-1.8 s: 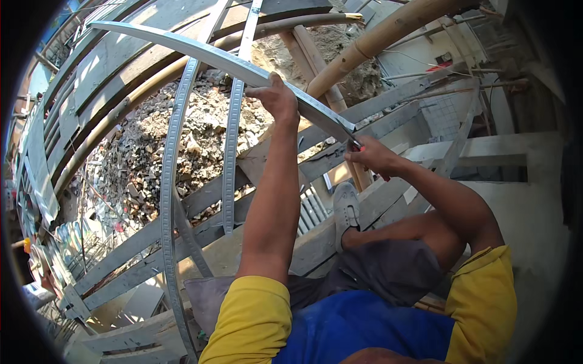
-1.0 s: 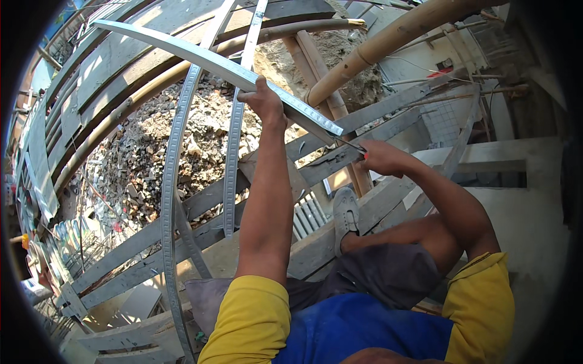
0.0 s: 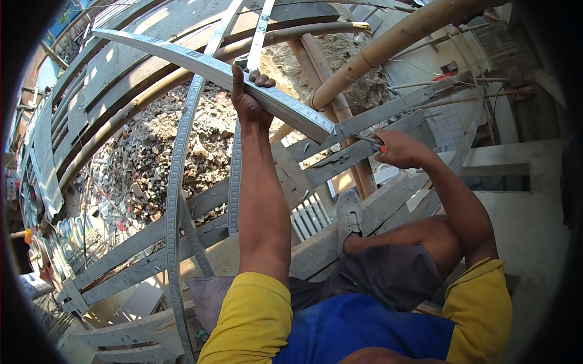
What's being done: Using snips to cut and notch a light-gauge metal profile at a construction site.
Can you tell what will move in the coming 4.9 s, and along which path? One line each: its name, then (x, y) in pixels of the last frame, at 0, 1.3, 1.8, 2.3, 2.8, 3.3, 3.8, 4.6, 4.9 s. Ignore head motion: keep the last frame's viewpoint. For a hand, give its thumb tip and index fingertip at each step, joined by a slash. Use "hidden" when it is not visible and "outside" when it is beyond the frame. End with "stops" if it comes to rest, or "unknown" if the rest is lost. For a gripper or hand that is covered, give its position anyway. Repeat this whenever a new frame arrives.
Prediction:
short silver metal profile: (217, 71) (170, 39) (188, 44) (203, 70) (216, 59) (231, 64) (237, 67) (238, 71) (237, 72)
red-handled tin snips: (377, 144) (370, 145) (370, 144) (366, 143) (363, 140) (364, 149) (366, 150) (363, 154) (363, 155)
left hand: (233, 70)/(248, 70) (215, 93)/(199, 94) (237, 96)/(217, 99) (269, 96)/(253, 101) (249, 66)/(256, 72) (269, 71)/(269, 82) (283, 75)/(269, 88) (285, 84)/(268, 91) (288, 90)/(270, 99)
right hand: (379, 158)/(380, 146) (376, 159)/(373, 143) (377, 160)/(373, 146) (373, 158)/(369, 142) (363, 155)/(365, 141) (359, 163)/(360, 156) (360, 162)/(361, 159) (361, 167)/(362, 167) (353, 161)/(361, 167)

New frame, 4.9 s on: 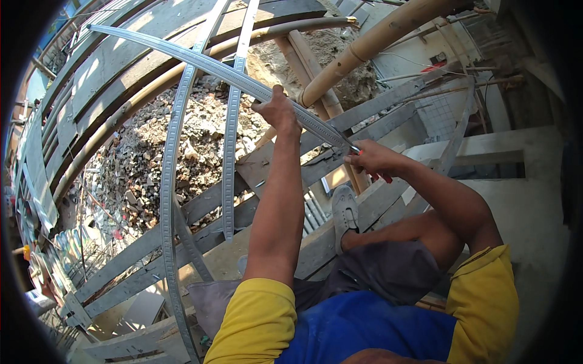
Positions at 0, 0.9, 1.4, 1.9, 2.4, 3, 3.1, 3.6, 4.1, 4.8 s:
short silver metal profile: (224, 73) (229, 76) (227, 77) (222, 81) (220, 81) (213, 78) (209, 78) (208, 81) (202, 88) (202, 91)
red-handled tin snips: (356, 151) (354, 152) (353, 154) (350, 157) (343, 156) (344, 164) (349, 163) (335, 158) (327, 166) (321, 169)
left hand: (278, 89)/(259, 98) (276, 90)/(262, 99) (276, 90)/(263, 99) (269, 95)/(262, 98) (268, 96)/(264, 99) (259, 94)/(258, 95) (249, 94)/(255, 95) (247, 97)/(251, 89) (242, 106)/(249, 107) (241, 110)/(247, 111)
right hand: (347, 158)/(355, 163) (347, 165)/(357, 165) (343, 166)/(352, 167) (340, 169)/(355, 171) (335, 167)/(346, 168) (342, 175)/(352, 176) (346, 174)/(354, 175) (334, 172)/(340, 170) (323, 181)/(338, 182) (315, 181)/(329, 183)

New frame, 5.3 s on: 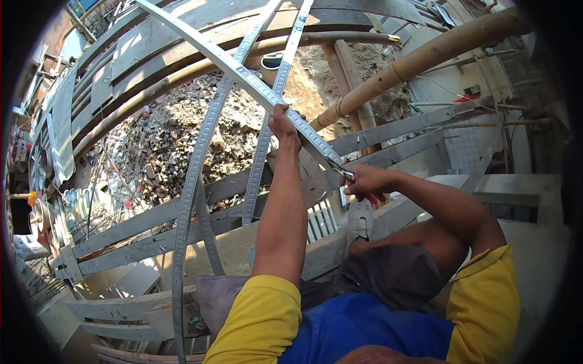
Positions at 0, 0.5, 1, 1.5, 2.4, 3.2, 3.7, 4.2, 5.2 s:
left hand: (283, 105)/(289, 106) (283, 103)/(288, 109) (281, 103)/(286, 105) (282, 102)/(287, 104) (283, 92)/(288, 91) (284, 103)/(288, 104) stops
right hand: (347, 193)/(351, 186) (349, 187)/(354, 185) (355, 190)/(355, 185) (363, 190)/(347, 174) (360, 194)/(345, 175) (352, 186)/(362, 188) (352, 189)/(365, 190) (351, 185)/(365, 187) (348, 181)/(363, 190)

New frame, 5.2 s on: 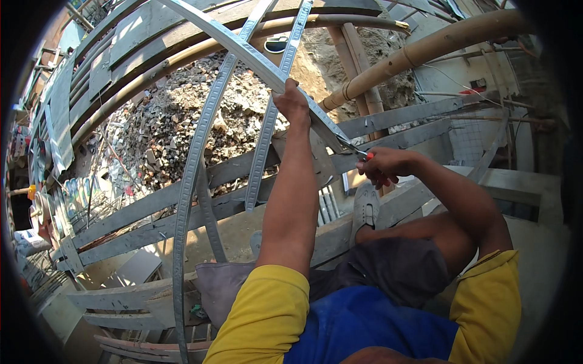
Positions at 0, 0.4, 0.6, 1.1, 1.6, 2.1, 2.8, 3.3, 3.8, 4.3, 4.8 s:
short silver metal profile: (257, 62) (255, 67) (256, 66) (261, 60) (259, 61) (260, 62) (266, 54) stops
red-handled tin snips: (364, 156) (362, 154) (362, 151) (367, 152) (358, 151) (360, 152) (381, 148) (378, 147) (379, 146) (377, 147) (375, 149)
left hand: (290, 81)/(292, 85) (292, 86)/(271, 95) (295, 90)/(269, 97) (297, 78)/(292, 80) (296, 82)/(290, 82) (297, 82)/(285, 85) (286, 63)/(303, 71) (310, 63)/(309, 68) (315, 71)/(315, 75) stops
right hand: (357, 165)/(372, 175) (354, 164)/(372, 171) (359, 162)/(374, 168) (363, 167)/(376, 172) (350, 162)/(368, 169) (356, 165)/(377, 172) (372, 160)/(386, 169) (365, 154)/(377, 166) (366, 153)/(381, 163) (364, 155)/(381, 165) (364, 158)/(374, 166)

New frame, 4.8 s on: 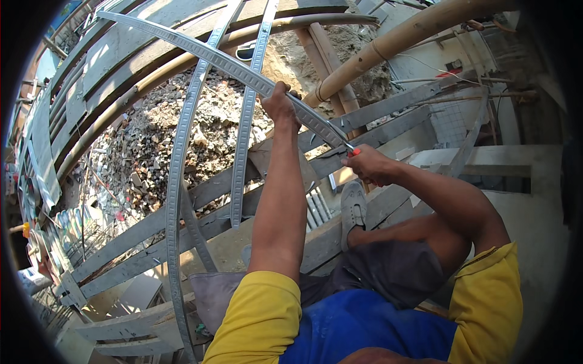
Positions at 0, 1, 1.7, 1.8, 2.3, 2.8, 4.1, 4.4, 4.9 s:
short silver metal profile: (231, 66) (219, 71) (220, 76) (220, 77) (222, 77) (216, 79) (199, 28) (180, 34) (164, 52)
red-handled tin snips: (353, 150) (346, 154) (335, 158) (334, 159) (332, 156) (345, 156) (374, 79) (356, 87) (308, 87)
left hand: (284, 83)/(285, 86) (261, 85)/(269, 90) (255, 91)/(260, 93) (253, 93)/(259, 95) (259, 92)/(260, 91) (257, 93)/(239, 108) (226, 37)/(251, 34) (193, 42)/(217, 38) (182, 63)/(209, 63)
right hand: (343, 161)/(354, 168) (344, 171)/(356, 171) (332, 174)/(347, 174) (332, 174)/(347, 175) (331, 171)/(345, 171) (347, 175)/(360, 173) (388, 95)/(387, 78) (377, 92)/(373, 75) (319, 79)/(320, 62)

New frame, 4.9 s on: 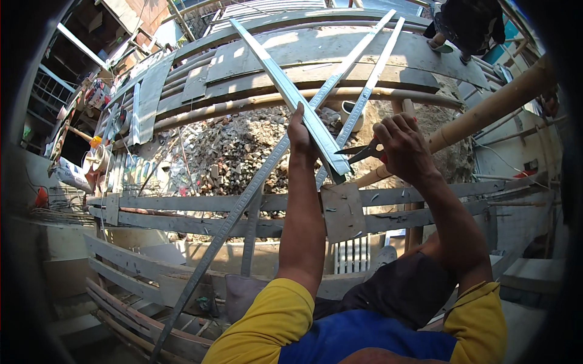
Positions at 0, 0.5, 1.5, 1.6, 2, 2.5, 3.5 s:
short silver metal profile: (288, 89) (273, 100) (278, 104) (281, 98) (277, 92) (280, 87) (275, 89)
red-handled tin snips: (372, 149) (338, 160) (360, 154) (367, 156) (365, 158) (353, 149) (346, 156)
left hand: (298, 103)/(316, 109) (278, 115)/(294, 119) (278, 122)/(295, 123) (279, 120)/(300, 117) (263, 112)/(297, 94) (275, 102)/(295, 108) (270, 99)/(292, 107)
right hand: (381, 146)/(383, 133) (345, 157)/(347, 146) (368, 160)/(366, 152) (375, 162)/(372, 153) (375, 164)/(371, 150) (365, 153)/(363, 142) (351, 171)/(344, 162)

